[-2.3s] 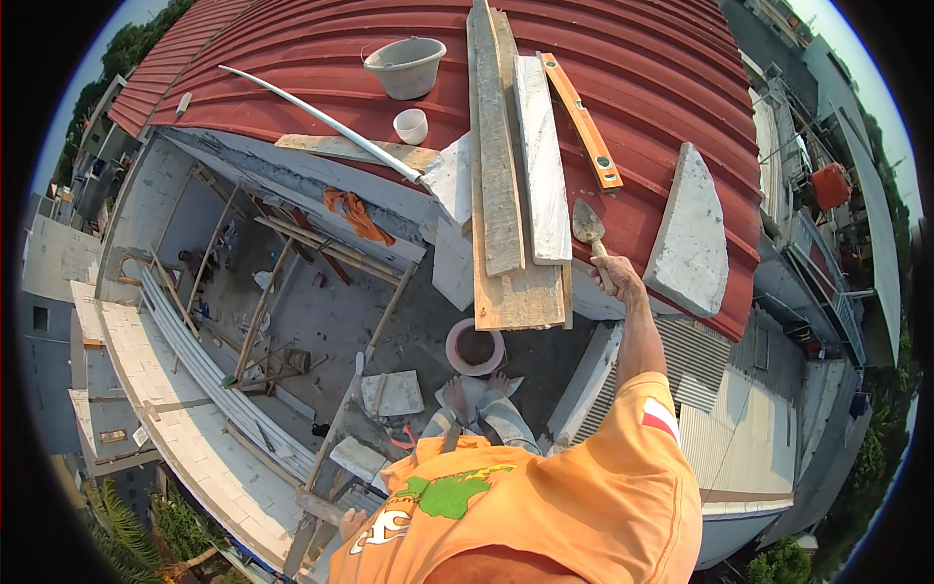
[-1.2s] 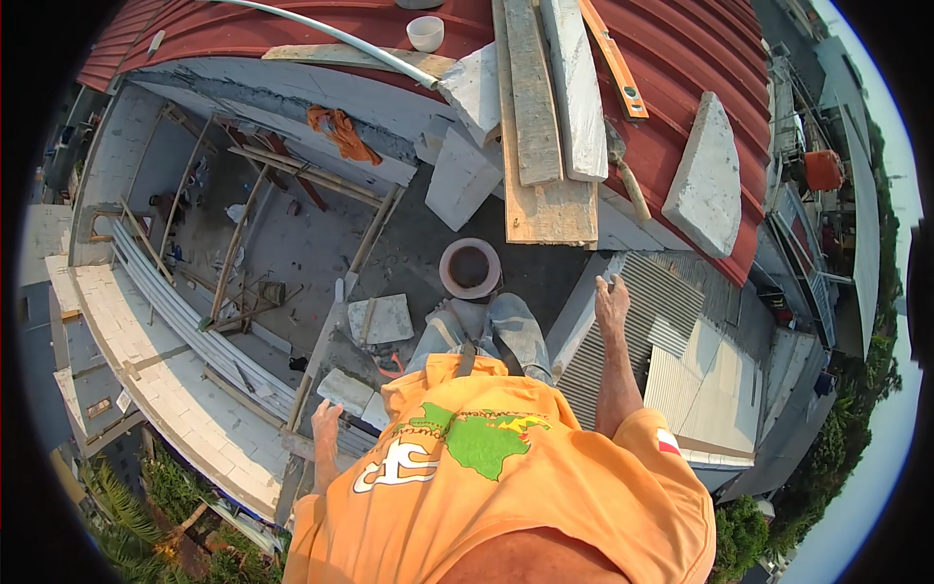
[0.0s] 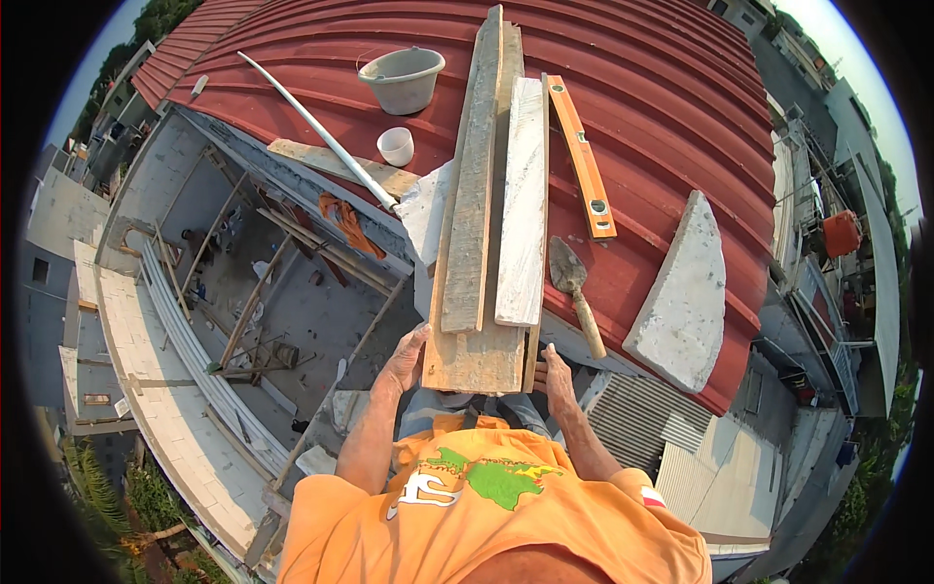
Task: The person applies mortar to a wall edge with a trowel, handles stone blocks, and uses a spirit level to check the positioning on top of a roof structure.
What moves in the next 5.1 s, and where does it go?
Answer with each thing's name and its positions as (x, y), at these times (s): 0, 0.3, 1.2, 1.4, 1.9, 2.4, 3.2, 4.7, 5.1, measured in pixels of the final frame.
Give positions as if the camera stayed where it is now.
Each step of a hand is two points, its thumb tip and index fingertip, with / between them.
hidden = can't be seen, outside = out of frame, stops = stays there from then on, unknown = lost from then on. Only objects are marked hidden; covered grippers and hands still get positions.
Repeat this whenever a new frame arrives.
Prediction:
orange spirit level: (582, 152) (582, 152) (578, 141) (578, 141) (625, 165) (678, 245) (718, 273) (717, 263) (717, 263)
thin wooden strip: (541, 248) (541, 248) (541, 248) (541, 248) (541, 248) (541, 248) (541, 248) (597, 181) (618, 126)
left hand: (422, 323)/(441, 320) (434, 325)/(451, 320) (408, 344)/(447, 335) (398, 345)/(437, 332) (376, 340)/(406, 333) (410, 325)/(443, 318) (406, 325)/(449, 322) (449, 309)/(455, 296) (452, 309)/(458, 296)
right hand: (552, 342)/(536, 349) (546, 326)/(527, 335) (574, 216)/(606, 192) (581, 213)/(609, 188) (637, 248)/(659, 225) (693, 377)/(722, 338) (679, 367)/(717, 353) (580, 320)/(612, 300) (615, 213)/(642, 201)

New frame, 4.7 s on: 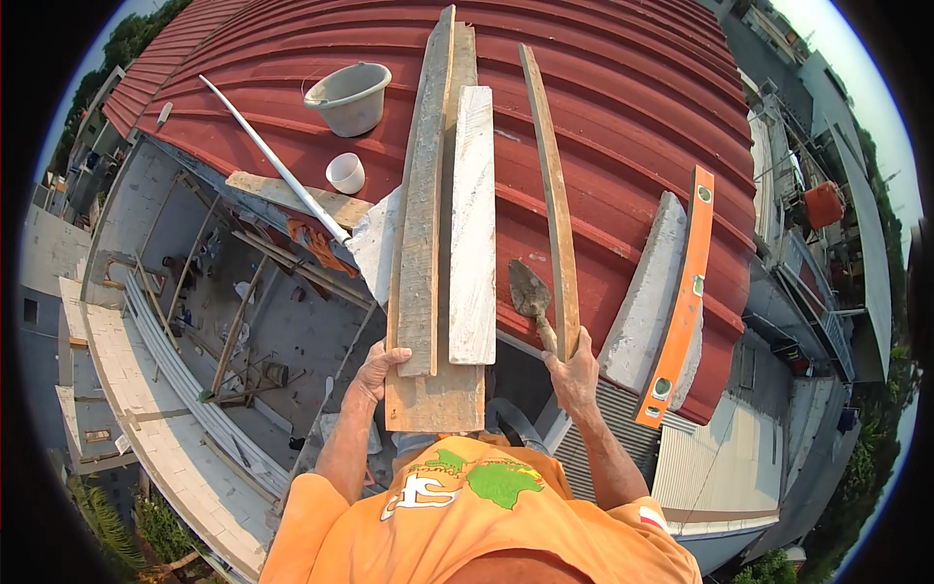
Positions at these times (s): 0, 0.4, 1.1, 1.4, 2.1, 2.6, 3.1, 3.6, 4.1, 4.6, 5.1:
thin wooden strip: (556, 197) (579, 130) (560, 143) stops
long narrow white block: (473, 223) (473, 223) (467, 222) (476, 224) (550, 206) (604, 157) (602, 165) (565, 125) stops
stack of long wooden planks: (425, 226) (430, 223) (425, 223) (432, 225) (433, 216) (433, 218) (443, 226) (480, 220) (479, 210) (490, 170) (507, 163)
left hand: (408, 350)/(416, 332) (410, 351)/(418, 332) (408, 352)/(417, 334) (413, 352)/(421, 332) (407, 351)/(414, 332) (408, 354)/(411, 332) (419, 355)/(422, 331) (469, 342)/(468, 325) (500, 365)/(480, 352) (535, 307)/(517, 289) (559, 276)/(545, 264)
right hand: (545, 350)/(579, 325) (580, 227)/(609, 211) (449, 245)/(501, 217) (456, 255)/(507, 212) (566, 212)/(561, 208) (604, 161)/(616, 156) (599, 193)/(630, 165) (504, 202)/(505, 216) (510, 224)/(512, 236) (527, 165)/(530, 187) (547, 157)/(556, 176)

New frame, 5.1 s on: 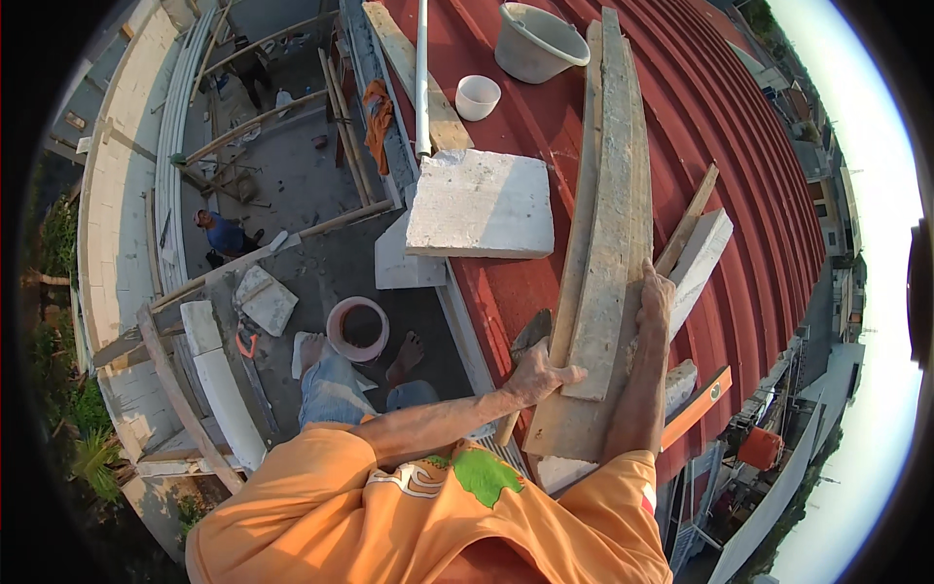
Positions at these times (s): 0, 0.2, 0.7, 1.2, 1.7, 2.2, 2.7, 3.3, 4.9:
orange spirit level: (692, 413) (692, 413) (692, 413) (637, 453) (640, 461) (629, 461) (636, 497) (661, 471) (561, 273)
stack of long wooden planks: (613, 226) (636, 238) (638, 253) stops
square white concrete block: (482, 203) (482, 203) (482, 203) (482, 203) (482, 203) (482, 203) (498, 212) (515, 216) (229, 399)
left hand: (583, 367)/(575, 342) (625, 372)/(612, 349) (635, 377)/(626, 363) (620, 372)/(607, 369) (545, 329)/(528, 316) (375, 199)/(375, 210) (411, 197)/(416, 202) (467, 233)/(452, 220) (207, 427)/(211, 423)
right hand: (647, 256)/(637, 275) (676, 253)/(663, 268) (676, 279)/(669, 289) (685, 393)/(700, 409) (670, 412)/(671, 424) (669, 410)/(682, 426) (685, 452)/(693, 463) (668, 446)/(690, 438) (542, 242)/(573, 224)

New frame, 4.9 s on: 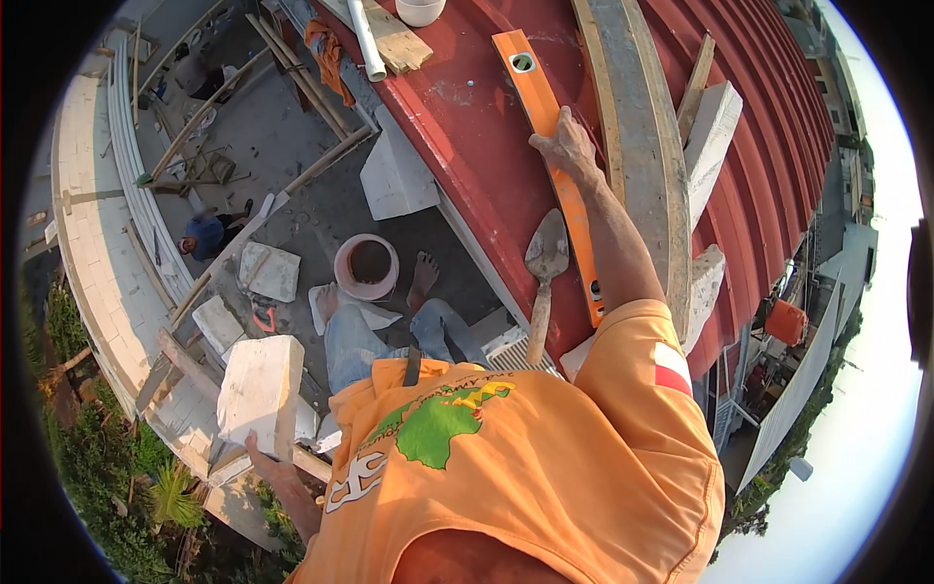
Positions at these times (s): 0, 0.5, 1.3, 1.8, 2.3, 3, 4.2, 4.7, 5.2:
trowel with wooden handle: (544, 277) (560, 273) (586, 265) (692, 245) (687, 255) stops
orange spirit level: (565, 168) (570, 179) (570, 179) (570, 179) (564, 180) (520, 204) stops
square white concrete block: (261, 394) (246, 347) (257, 317) (259, 332) (261, 343) (254, 330) (459, 116) (523, 72) (519, 78)
left hand: (251, 427)/(255, 420) (223, 385)/(226, 375) (234, 346)/(242, 338) (238, 357)/(243, 346) (242, 370)/(248, 358) (232, 358)/(237, 345) (362, 102)/(376, 65) (488, 26)/(471, 14) (484, 26)/(472, 21)
right hand: (536, 138)/(567, 112) (519, 222)/(570, 201) (573, 304)/(618, 281) (683, 263)/(716, 249) (543, 204)/(587, 177) (507, 227)/(542, 198) (539, 155)/(524, 140) (564, 107)/(557, 108) (547, 102)/(553, 112)

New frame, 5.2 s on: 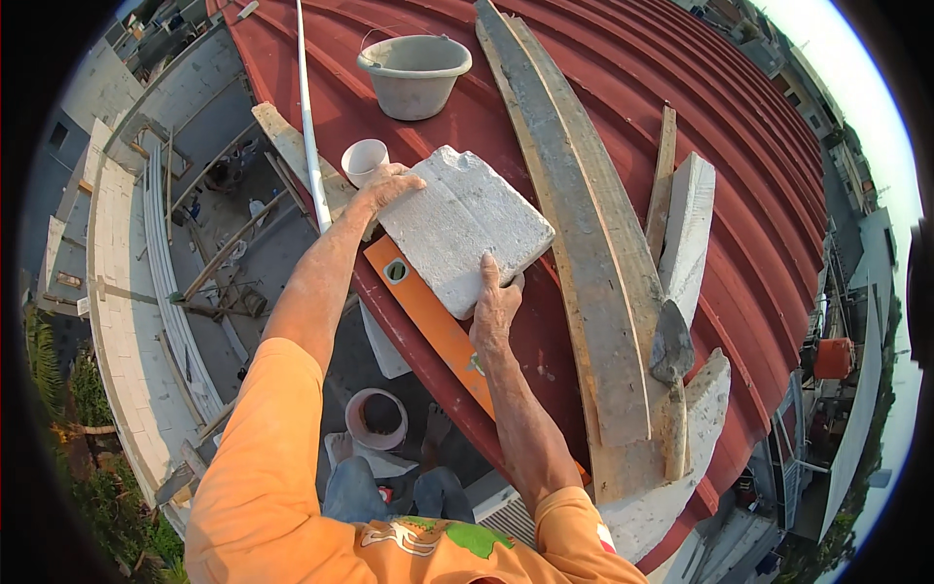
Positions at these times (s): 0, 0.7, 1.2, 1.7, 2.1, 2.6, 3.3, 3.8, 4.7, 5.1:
trowel with wooden handle: (674, 377) (674, 377) (674, 377) (676, 368) (714, 374) (709, 464) (695, 473) stops
left hand: (421, 181)/(416, 175) (418, 177)/(413, 169) (415, 181)/(404, 160) (341, 291)/(328, 261) (335, 410)/(327, 386) (577, 299)/(547, 295) (602, 294)/(604, 295) (556, 340)/(538, 321) (303, 466)/(307, 460) (327, 436)/(332, 427)
right hand: (487, 253)/(507, 256) (467, 258)/(479, 276) (561, 327)/(596, 305) (659, 401)/(691, 385) (695, 401)/(707, 407) (693, 468)/(694, 474) (677, 479)/(709, 480) (699, 466)/(734, 467) (619, 292)/(670, 269) (558, 322)/(604, 286)

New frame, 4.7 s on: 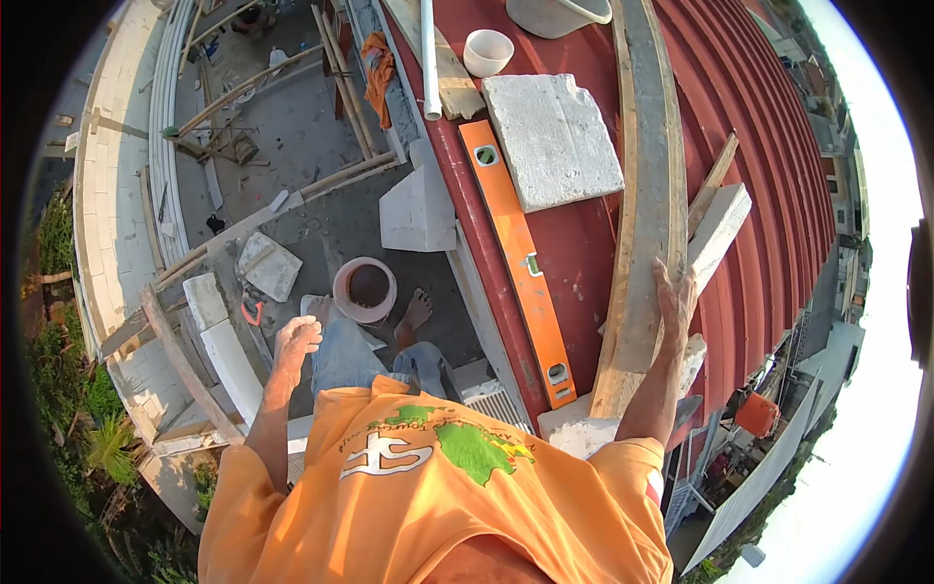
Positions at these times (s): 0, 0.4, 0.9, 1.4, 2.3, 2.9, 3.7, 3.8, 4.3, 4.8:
orange spirit level: (525, 266) (525, 266) (524, 263) (542, 274) (593, 188) (578, 150) (593, 163) (593, 166) (592, 202) (569, 223)
square white concrete block: (552, 140) (552, 140) (552, 140) (552, 140) (550, 137) (541, 116) (529, 91) (526, 92) (511, 47) (519, 46)
left hand: (314, 320)/(315, 316) (360, 293)/(360, 285) (360, 281)/(357, 270) (419, 241)/(417, 230) (546, 215)/(505, 150) (539, 183)/(501, 134) (557, 166)/(551, 117) (551, 160)/(552, 119) (533, 99)/(537, 66) (502, 84)/(519, 43)
right hand: (660, 258)/(698, 262) (617, 260)/(660, 250) (506, 287)/(544, 260) (519, 302)/(569, 277) (580, 196)/(603, 185) (572, 152)/(589, 146) (577, 192)/(609, 181) (576, 195)/(607, 184) (571, 227)/(611, 209) (553, 251)/(586, 226)

